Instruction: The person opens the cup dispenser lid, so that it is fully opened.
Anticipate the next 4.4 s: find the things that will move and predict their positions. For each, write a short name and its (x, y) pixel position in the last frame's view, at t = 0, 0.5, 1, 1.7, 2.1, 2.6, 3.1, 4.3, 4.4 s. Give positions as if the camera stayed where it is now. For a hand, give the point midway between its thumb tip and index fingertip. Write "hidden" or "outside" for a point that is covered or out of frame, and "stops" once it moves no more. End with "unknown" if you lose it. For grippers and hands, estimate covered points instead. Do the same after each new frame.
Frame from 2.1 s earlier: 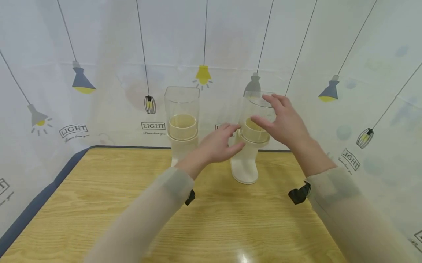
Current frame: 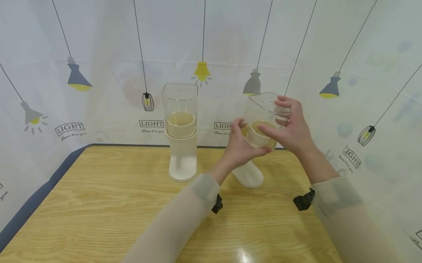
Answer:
right hand: (268, 117) (264, 113) (263, 111) (261, 110) (261, 108) (261, 108) (262, 105) (268, 103) (270, 102)

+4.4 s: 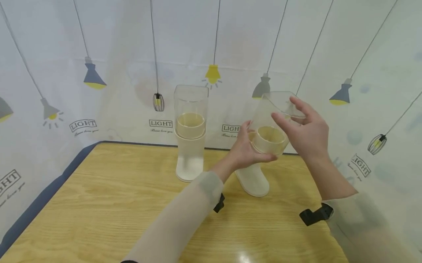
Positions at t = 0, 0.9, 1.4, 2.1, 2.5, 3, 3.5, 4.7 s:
clear plastic dispenser lid: (277, 117) (328, 118) (330, 142) (320, 166) (318, 164) stops
left hand: (261, 136) (257, 139) (260, 139) (259, 136) (259, 136) (259, 136) (260, 135) (254, 149)
right hand: (280, 107) (329, 108) (336, 132) (321, 154) (319, 155) (318, 153) stops

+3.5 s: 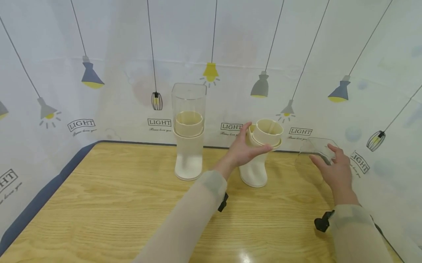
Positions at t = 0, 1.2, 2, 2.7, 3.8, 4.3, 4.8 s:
left hand: (259, 133) (253, 147) (225, 171) (191, 158) (178, 115) (185, 113) (187, 119)
right hand: (316, 149) (318, 148) (308, 144) (256, 153) (201, 106) (196, 106) (198, 108)

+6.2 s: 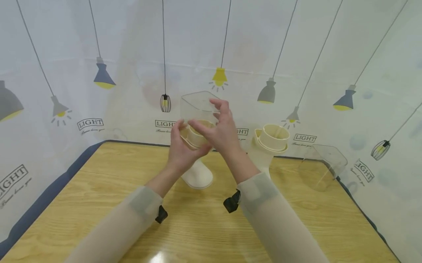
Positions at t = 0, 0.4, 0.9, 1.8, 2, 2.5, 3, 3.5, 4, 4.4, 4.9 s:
clear plastic dispenser lid: (200, 117) (199, 117) (200, 116) (199, 116) (201, 115) (201, 115) (202, 115) (206, 114) (213, 105) (230, 100) (253, 108)
right hand: (202, 112) (201, 112) (203, 109) (202, 109) (204, 108) (203, 109) (205, 109) (209, 108) (216, 103) (235, 102) (256, 106)

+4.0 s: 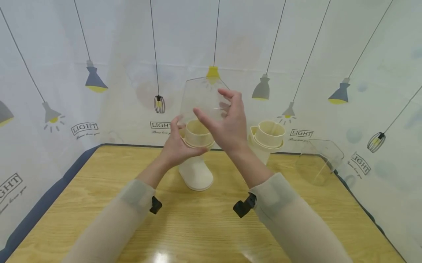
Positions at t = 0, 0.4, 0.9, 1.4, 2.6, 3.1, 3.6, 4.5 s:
clear plastic dispenser lid: (205, 104) (221, 99) (245, 106) (257, 114) (295, 186) (321, 191) (338, 188) (341, 187)
left hand: (195, 131) (192, 131) (187, 134) stops
right hand: (209, 103) (228, 101) (248, 104) (262, 111) (293, 179) (325, 179) (343, 178) (348, 176)

